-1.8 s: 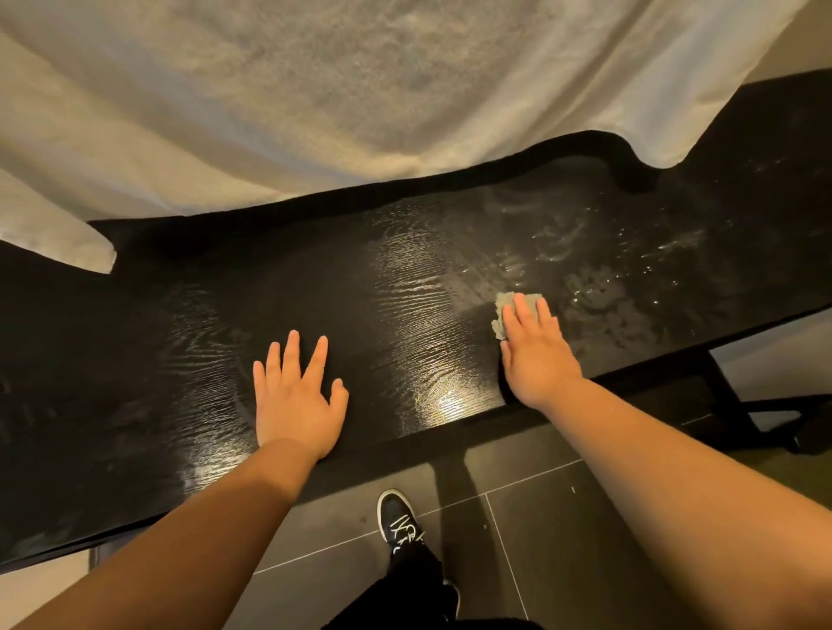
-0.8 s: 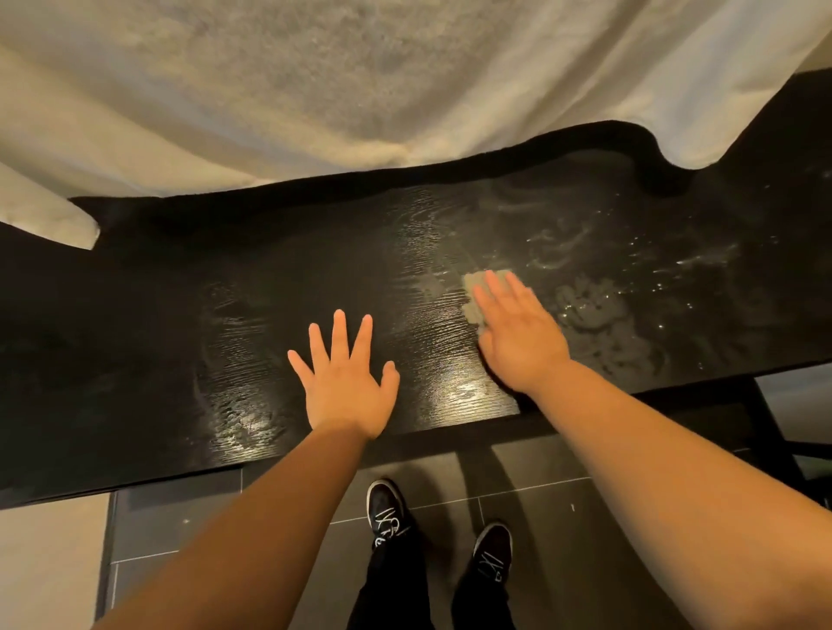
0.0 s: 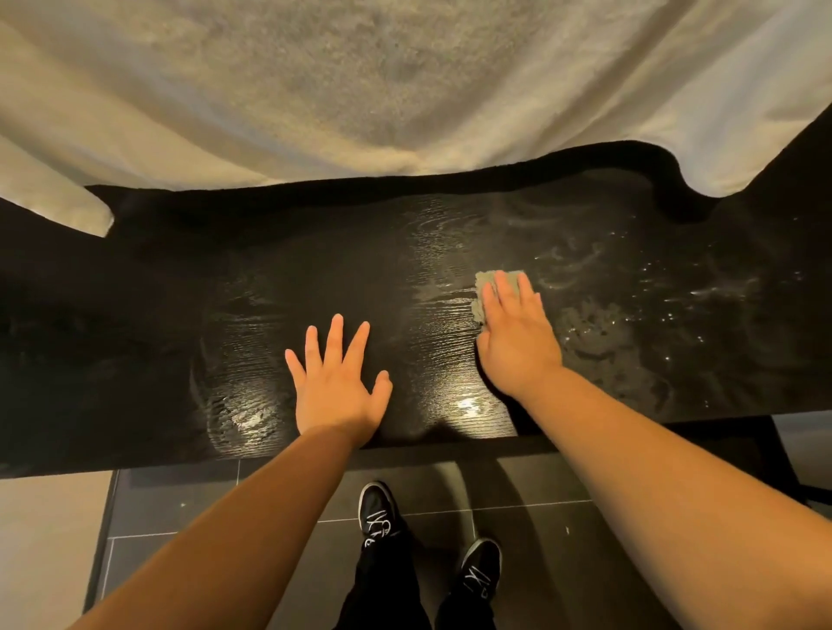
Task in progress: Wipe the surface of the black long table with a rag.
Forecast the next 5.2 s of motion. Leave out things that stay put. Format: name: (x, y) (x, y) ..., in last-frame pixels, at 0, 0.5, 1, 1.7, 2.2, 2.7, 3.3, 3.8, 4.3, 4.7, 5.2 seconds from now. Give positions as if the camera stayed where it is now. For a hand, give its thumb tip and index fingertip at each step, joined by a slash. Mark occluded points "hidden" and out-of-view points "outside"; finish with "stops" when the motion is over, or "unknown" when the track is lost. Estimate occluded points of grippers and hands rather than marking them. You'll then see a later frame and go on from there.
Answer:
small gray-green rag: (497, 292) (509, 288) (457, 285) (496, 263) (464, 249) (451, 251) (456, 257) (443, 249) (437, 233) (439, 223) (438, 205)
left hand: (383, 371)/(361, 324) (382, 369)/(362, 324) (382, 371)/(361, 324) (369, 310)/(352, 273) (373, 286)/(366, 246) (373, 284)/(365, 247) (374, 283)/(367, 247) (409, 247)/(396, 215) stops
right hand: (482, 331)/(487, 282) (504, 321)/(507, 277) (463, 323)/(450, 276) (487, 295)/(492, 251) (463, 279)/(461, 245) (454, 281)/(447, 247) (462, 293)/(454, 251) (447, 283)/(441, 250) (444, 261)/(434, 225) (435, 251)/(436, 210) (432, 226)/(438, 188)

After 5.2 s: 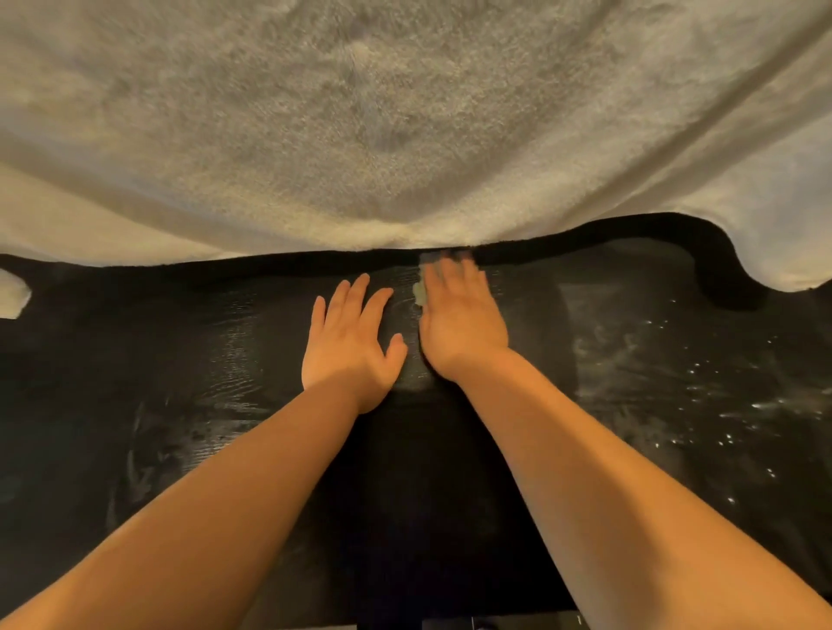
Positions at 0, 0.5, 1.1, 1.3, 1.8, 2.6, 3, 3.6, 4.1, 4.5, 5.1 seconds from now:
small gray-green rag: (435, 279) (464, 272) (457, 289) (505, 288) (496, 345) (585, 389) (614, 431) (643, 481) (610, 509) (587, 516) (622, 499)
left hand: (398, 330)/(383, 283) (397, 330)/(384, 284) (398, 331)/(385, 284) (398, 330)/(385, 285) (400, 331)/(386, 286) (446, 465)/(419, 398) (457, 474)/(430, 405) (458, 473)/(430, 405) (455, 473)/(428, 406) (455, 466)/(433, 405) (562, 484)/(539, 417)
right hand: (428, 306)/(436, 258) (456, 294)/(460, 255) (455, 318)/(451, 272) (505, 316)/(501, 269) (495, 381)/(494, 332) (564, 422)/(579, 368) (610, 478)/(609, 417) (637, 526)/(643, 460) (607, 560)/(607, 490) (583, 569)/(580, 497) (633, 552)/(618, 480)

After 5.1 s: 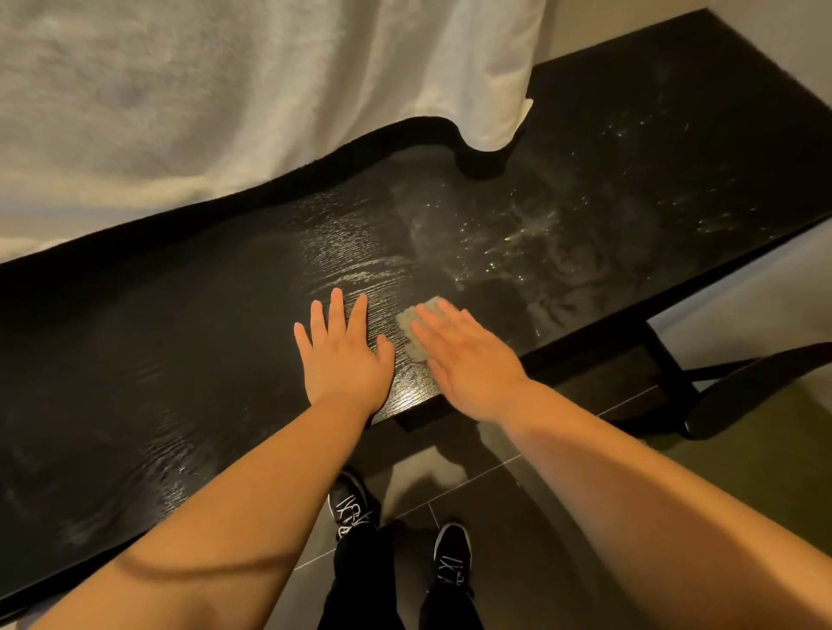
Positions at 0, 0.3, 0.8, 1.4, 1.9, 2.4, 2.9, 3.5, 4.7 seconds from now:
small gray-green rag: (421, 326) (515, 281) (528, 272) (513, 257) (500, 255) (441, 267) (390, 283) (390, 278) (396, 237)
left hand: (381, 332)/(358, 295) (382, 331)/(359, 294) (382, 332)/(358, 296) (383, 332)/(358, 296) (383, 331)/(358, 295) (383, 331)/(358, 296) (383, 331)/(357, 295) (356, 281)/(338, 252) (366, 260)/(347, 226)
right hand: (435, 357)/(418, 315) (500, 312)/(514, 265) (526, 298)/(533, 257) (512, 283)/(514, 245) (502, 283)/(493, 242) (450, 294)/(432, 259) (396, 310)/(379, 273) (401, 304)/(387, 272) (405, 261)/(392, 229)

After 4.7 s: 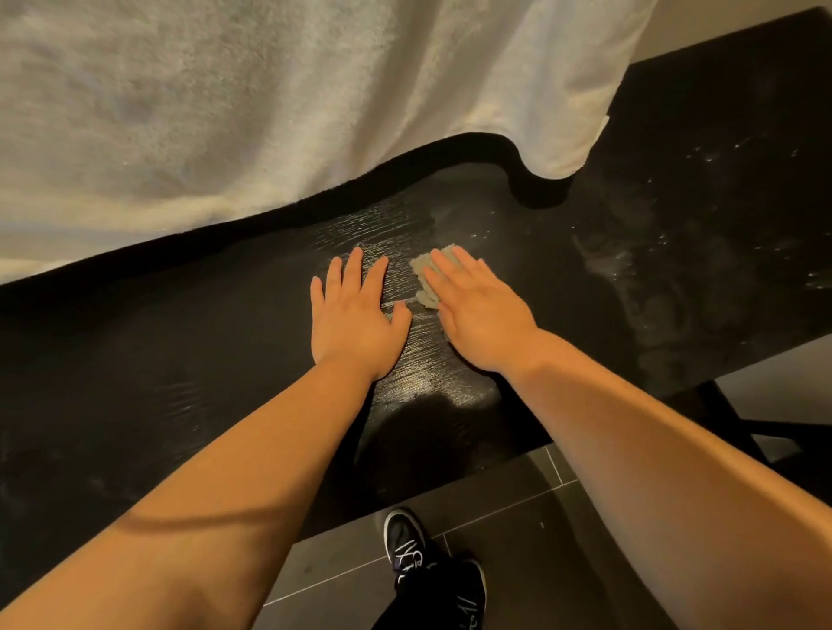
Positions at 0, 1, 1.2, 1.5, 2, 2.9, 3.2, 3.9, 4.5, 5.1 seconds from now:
small gray-green rag: (435, 273) (441, 253) (436, 239) (503, 230) (516, 209) (424, 224) (482, 176) (458, 217) (505, 232) (541, 244)
left hand: (400, 298)/(379, 256) (400, 297)/(380, 255) (400, 298)/(379, 256) (400, 297)/(380, 255) (400, 298)/(380, 255) (410, 254)/(386, 221) stops
right hand: (444, 303)/(431, 262) (443, 285)/(431, 238) (447, 268)/(429, 223) (492, 260)/(494, 211) (511, 237)/(516, 191) (427, 252)/(413, 213) (475, 197)/(479, 159) (456, 248)/(450, 201) (513, 262)/(498, 220) (549, 275)/(537, 232)

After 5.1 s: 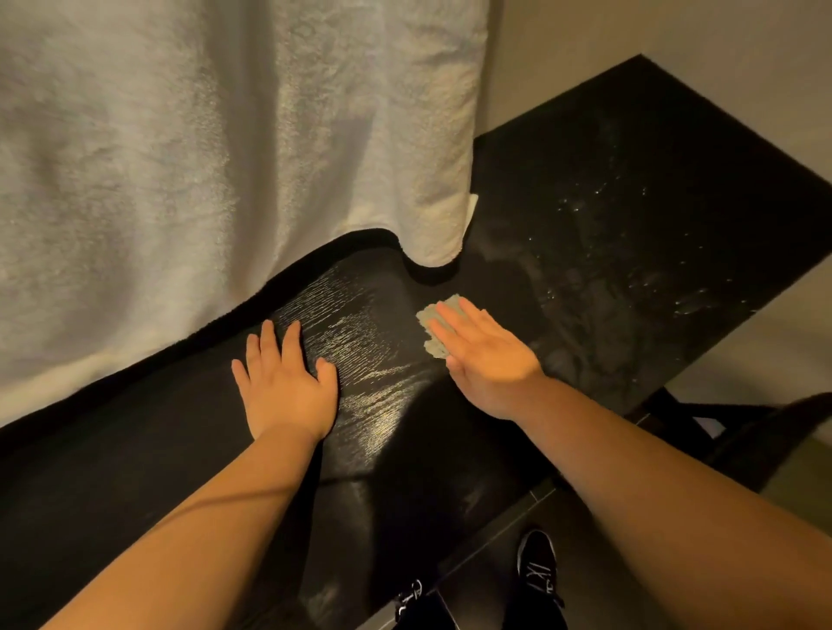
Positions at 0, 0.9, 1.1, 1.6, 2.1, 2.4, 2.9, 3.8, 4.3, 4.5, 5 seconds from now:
small gray-green rag: (442, 323) (521, 354) (486, 389) (515, 375) (586, 340) (631, 308) (613, 311) (594, 265) (544, 246) (518, 264) (583, 228)
left hand: (317, 359)/(289, 325) (330, 363)/(320, 332) (361, 377)/(341, 348) (474, 389)/(445, 348) (475, 387)/(444, 348) (474, 388)/(444, 348) (473, 389)/(445, 350) (469, 394)/(439, 358) (509, 296)/(477, 260) (508, 294)/(477, 256) (512, 294)/(480, 254)
right hand: (455, 353)/(437, 313) (513, 391)/(515, 340) (495, 425)/(480, 378) (521, 412)/(508, 359) (590, 371)/(577, 325) (637, 334)/(621, 293) (628, 337)/(601, 299) (593, 290)/(586, 246) (540, 273)/(535, 230) (533, 294)/(516, 256) (584, 257)/(579, 219)

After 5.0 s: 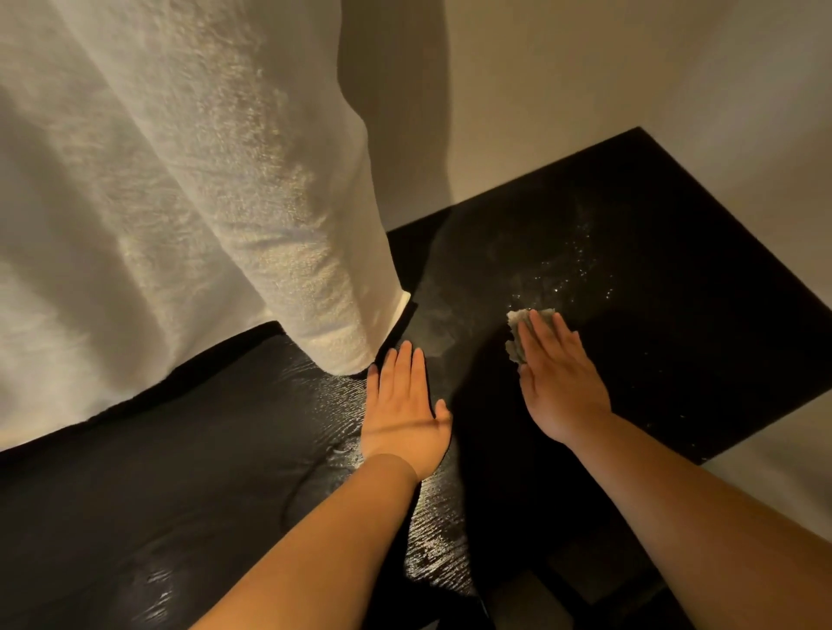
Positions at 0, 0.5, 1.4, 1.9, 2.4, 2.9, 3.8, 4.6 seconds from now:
small gray-green rag: (529, 333) (529, 332) (452, 331) (434, 338) (440, 322) (456, 281) (520, 297) (428, 258)
left hand: (438, 400)/(414, 347) (440, 401)/(414, 348) (439, 402)/(400, 351) (439, 402)/(399, 348) (440, 400)/(399, 346) (439, 403)/(398, 349) (440, 398)/(405, 342) (433, 336)/(399, 306)
right hand: (524, 366)/(527, 321) (522, 364)/(526, 321) (461, 369)/(449, 327) (449, 377)/(429, 331) (448, 364)/(432, 321) (450, 308)/(444, 268) (523, 325)/(510, 291) (433, 286)/(417, 255)

